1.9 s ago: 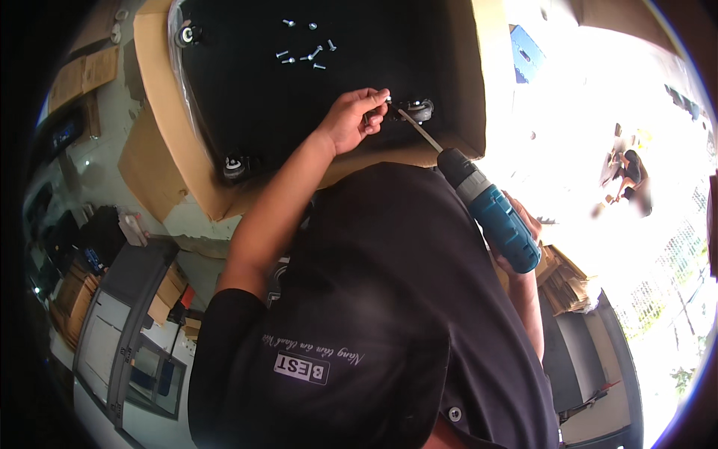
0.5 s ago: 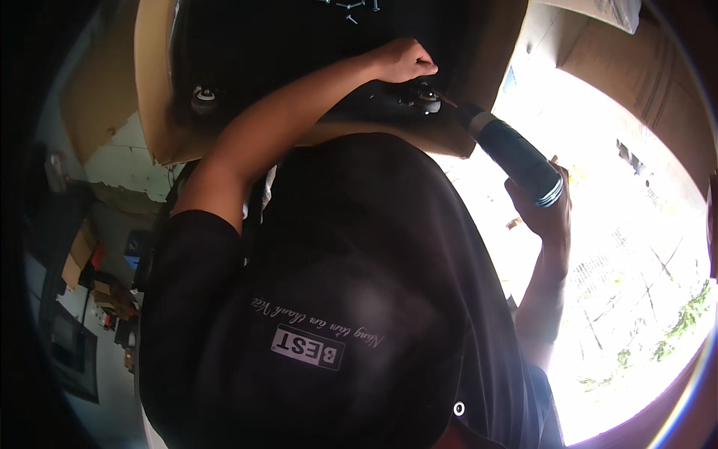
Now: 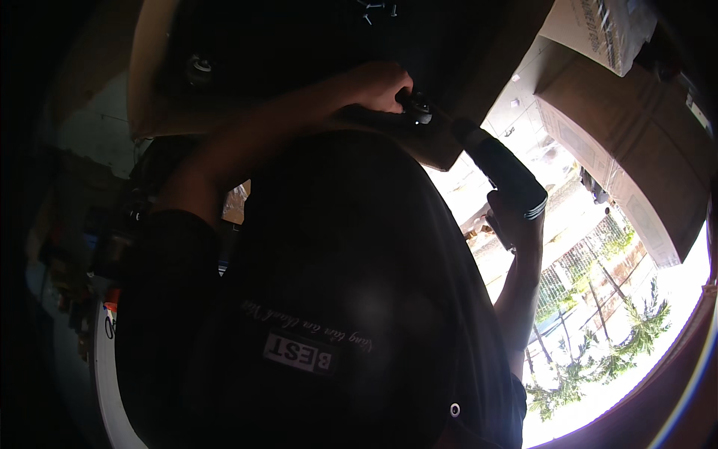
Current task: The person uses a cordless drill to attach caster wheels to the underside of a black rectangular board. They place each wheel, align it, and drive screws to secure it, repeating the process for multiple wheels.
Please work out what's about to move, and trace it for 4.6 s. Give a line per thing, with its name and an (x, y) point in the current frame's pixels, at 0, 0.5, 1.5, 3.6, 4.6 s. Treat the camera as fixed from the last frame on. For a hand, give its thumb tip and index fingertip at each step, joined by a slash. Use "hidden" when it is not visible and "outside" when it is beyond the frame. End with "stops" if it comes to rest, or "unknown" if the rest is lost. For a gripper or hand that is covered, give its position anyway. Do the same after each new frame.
teal cordless drill: (507, 174) (507, 173) (503, 212) (504, 190) (496, 190)
left hand: (397, 106)/(405, 92) (395, 66)/(404, 70) (421, 95)/(439, 86) (387, 110)/(396, 89) (384, 105)/(397, 90)
right hand: (487, 193)/(498, 192) (489, 192)/(492, 190) (482, 233)/(485, 218) (495, 210)/(496, 194) (497, 200)/(500, 165)

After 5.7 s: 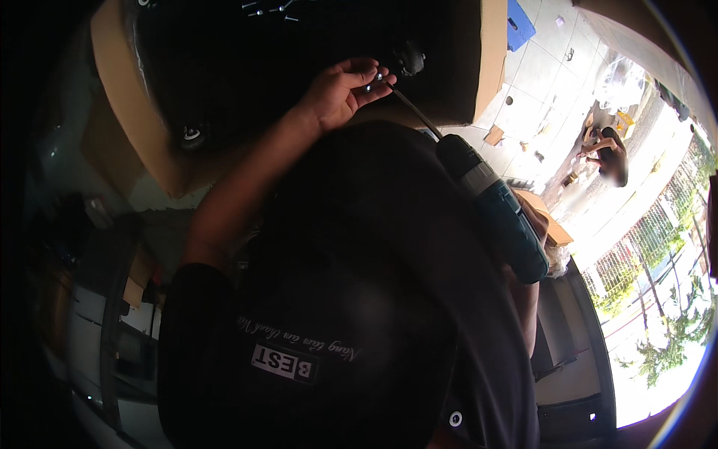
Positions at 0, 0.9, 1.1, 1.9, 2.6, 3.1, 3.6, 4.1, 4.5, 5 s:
teal cordless drill: (497, 211) (475, 211) (467, 205) (466, 184) (476, 168) (477, 162) (476, 167) (504, 202) (506, 203) (494, 184)
few silver screws: (374, 82) (381, 91) (392, 83) (397, 81) (358, 87) (373, 85) (388, 83) (404, 81) (403, 81) hidden
left hand: (371, 71)/(378, 66) (377, 80)/(382, 84) (387, 82)/(391, 90) (394, 83)/(398, 88) (367, 88)/(380, 85) (366, 80)/(379, 76) (377, 72)/(380, 77) (395, 66)/(404, 80) (396, 66)/(404, 80) (402, 101)/(419, 89)
right hand: (496, 210)/(499, 182) (469, 219)/(477, 181) (467, 209)/(472, 171) (466, 191)/(470, 149) (472, 173)/(474, 138) (475, 170)/(472, 130) (481, 178)/(478, 134) (491, 211)/(498, 179) (497, 215)/(501, 191) (495, 190)/(497, 155)

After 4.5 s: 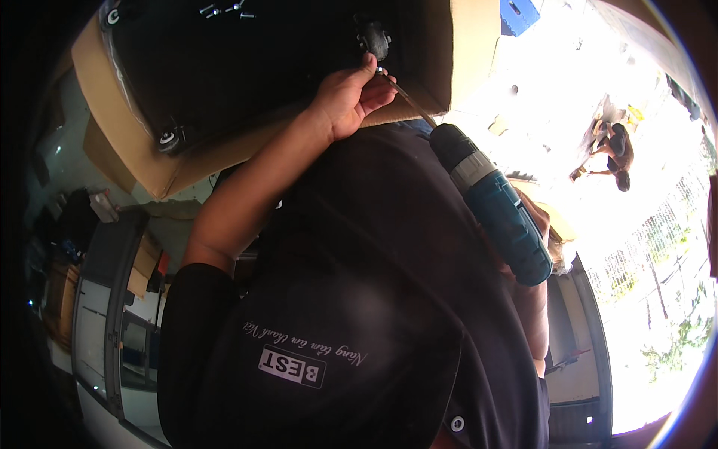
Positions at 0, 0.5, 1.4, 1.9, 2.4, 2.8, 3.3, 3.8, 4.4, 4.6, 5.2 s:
teal cordless drill: (494, 207) (478, 187) (481, 163) (456, 124) (430, 99) (519, 121) (94, 199) (92, 263) (93, 250) (93, 255) (100, 242)
left hand: (372, 56)/(382, 71) (380, 94)/(401, 79) (322, 80)/(323, 63) (521, 259)/(531, 232) (537, 228)/(537, 187) (227, 135)/(196, 120) (268, 309)/(268, 309) (304, 305)/(306, 311) (317, 298)/(316, 302) (317, 294)/(316, 299) (319, 295)/(314, 297)
right hand: (483, 220)/(487, 193) (479, 194)/(482, 153) (480, 170)/(478, 134) (477, 170)/(481, 139) (492, 155)/(494, 121) (505, 126)/(482, 86) (153, 195)/(133, 188) (123, 249)/(114, 244) (115, 243)/(110, 229) (113, 246)/(108, 231) (123, 233)/(119, 223)

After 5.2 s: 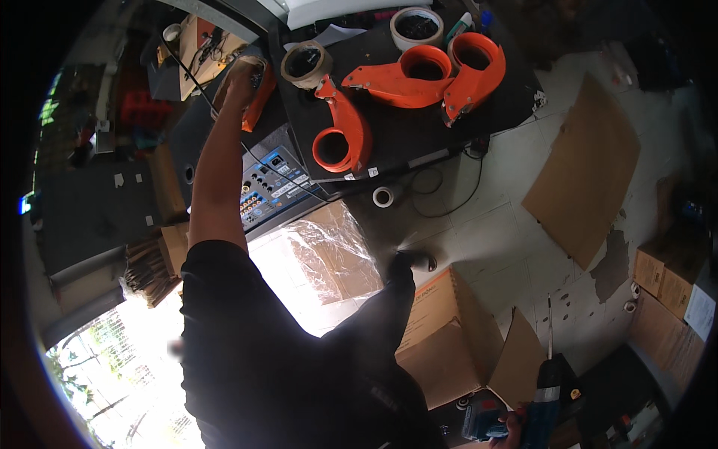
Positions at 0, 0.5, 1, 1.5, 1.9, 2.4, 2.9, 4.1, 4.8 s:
teal cordless drill: (541, 413) (515, 442) outside outside outside outside outside (506, 421) (526, 427)
small handful of dark screws: hidden hidden (234, 82) (246, 116) (249, 157) (431, 310) (557, 397) (535, 422) (490, 405)
left hand: (249, 81)/(255, 67) (228, 74)/(229, 71) (207, 92)/(221, 69) (233, 113)/(240, 91) (240, 143)/(247, 130) (473, 300)/(475, 308) (555, 398)/(554, 399) (537, 425)/(532, 424) (480, 408)/(481, 403)
right hand: (514, 410)/(523, 401) (490, 433)/(495, 429) outside outside outside outside (405, 444)/(413, 440) (514, 415)/(504, 422) (527, 424)/(507, 430)

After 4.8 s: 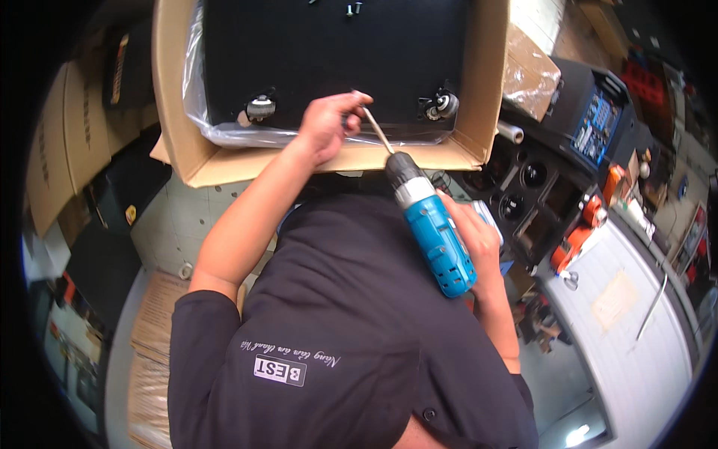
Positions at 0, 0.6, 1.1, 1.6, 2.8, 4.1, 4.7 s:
teal cordless drill: (432, 229) (453, 228) (473, 207) (481, 203) (491, 222) (505, 250) (486, 245)
small handful of dark screws: (350, 112) (403, 135) (398, 136) (375, 126) (384, 114) (417, 133) (430, 125)
left hand: (358, 94)/(369, 100) (407, 129)/(417, 134) (406, 128)/(415, 132) (379, 123)/(390, 124) (399, 111)/(399, 113) (418, 119)/(421, 133) (431, 118)/(437, 129)
right hand: (441, 231)/(441, 192) (443, 246)/(464, 207) (476, 222)/(481, 184) (478, 223)/(481, 178) (491, 224)/(493, 188) (489, 266)/(499, 236) (485, 250)/(500, 216)

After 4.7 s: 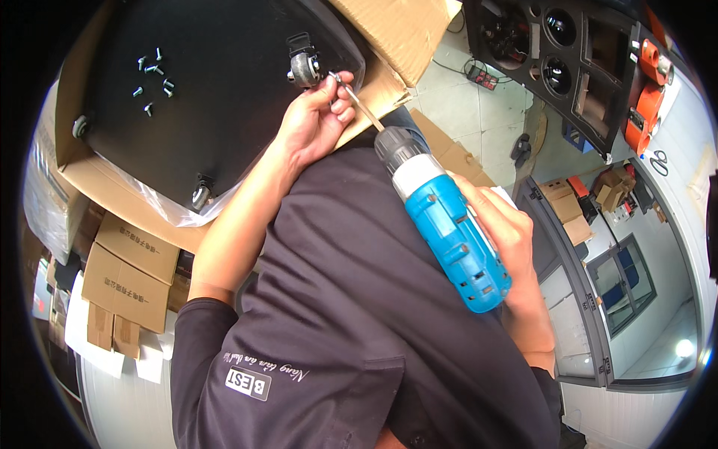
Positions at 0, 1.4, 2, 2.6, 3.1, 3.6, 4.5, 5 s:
teal cordless drill: (444, 222) (413, 204) (412, 175) (365, 122) (422, 164) (499, 210) (504, 221) (506, 138)
small handful of dark screws: (335, 81) (339, 107) hidden hidden hidden (290, 93) (283, 105) (346, 52)
left hand: (329, 74)/(348, 76) (336, 86)/(355, 79) (379, 280)/(387, 204) (429, 264)/(412, 220) (292, 110)/(312, 46) (275, 106)/(276, 95) (276, 109)/(286, 94) (332, 48)/(345, 46)
right hand: (453, 222)/(454, 170) (436, 210)/(416, 149) (414, 196)/(399, 124) (410, 186)/(394, 114) (423, 175)/(397, 94) (477, 236)/(483, 203) (476, 249)/(490, 215) (476, 186)/(482, 144)

